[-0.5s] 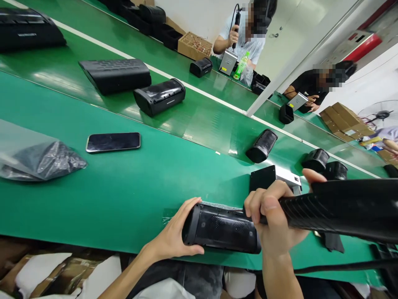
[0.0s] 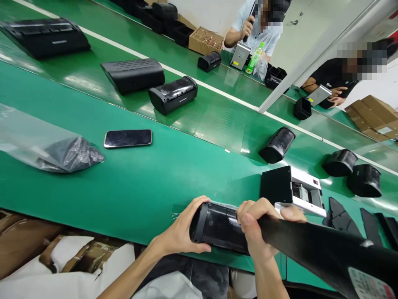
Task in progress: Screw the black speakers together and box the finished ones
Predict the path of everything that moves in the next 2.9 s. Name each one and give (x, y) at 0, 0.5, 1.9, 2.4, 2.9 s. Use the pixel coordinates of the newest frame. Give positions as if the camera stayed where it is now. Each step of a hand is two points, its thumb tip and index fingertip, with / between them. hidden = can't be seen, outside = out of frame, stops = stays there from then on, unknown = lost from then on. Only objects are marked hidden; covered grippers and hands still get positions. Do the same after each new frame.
black speaker: (224, 228) (225, 227) (228, 229) (232, 234) (223, 222)
left hand: (211, 252)/(209, 199) (206, 232)/(201, 193) (212, 254)/(208, 195) (212, 265)/(212, 198) (207, 237)/(201, 193)

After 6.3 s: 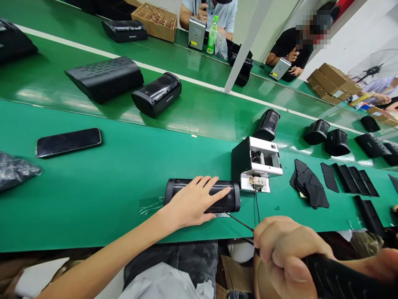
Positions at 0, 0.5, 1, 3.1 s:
left hand: (214, 215)/(227, 188) (216, 216)/(229, 192) (211, 214)/(227, 189) (183, 215)/(184, 207)

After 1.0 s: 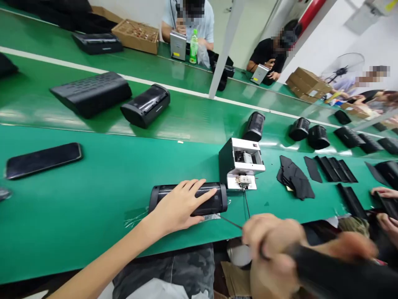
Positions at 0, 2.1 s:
left hand: (201, 217)/(214, 190) (171, 221)/(171, 212)

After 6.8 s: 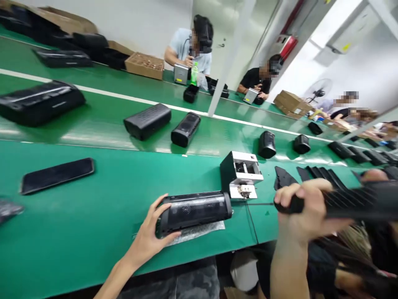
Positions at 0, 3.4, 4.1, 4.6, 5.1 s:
black electric screwdriver: (348, 202) hidden hidden (333, 175) (341, 199)
black speaker: (194, 212) (120, 112) (155, 120) stops
black speaker: (147, 121) (147, 121) (173, 127) (189, 212) (189, 223)
left hand: (175, 225)/(170, 203) (140, 116)/(132, 109) (171, 140)/(163, 122) (164, 222)/(188, 222) (206, 242)/(216, 209)

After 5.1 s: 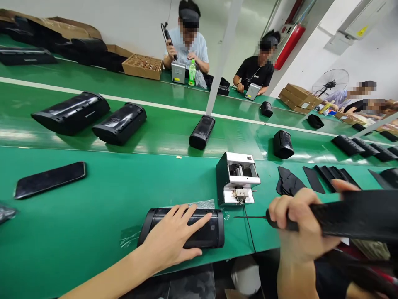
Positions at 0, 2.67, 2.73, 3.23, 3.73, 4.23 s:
black electric screwdriver: (345, 218) (283, 199) (277, 194) (270, 191) (292, 208) (317, 228)
left hand: (199, 251)/(210, 215) (202, 248)/(208, 229) stops
right hand: (286, 195)/(319, 180) (241, 194)/(272, 168) (235, 192)/(265, 165) (226, 191)/(244, 171) unknown

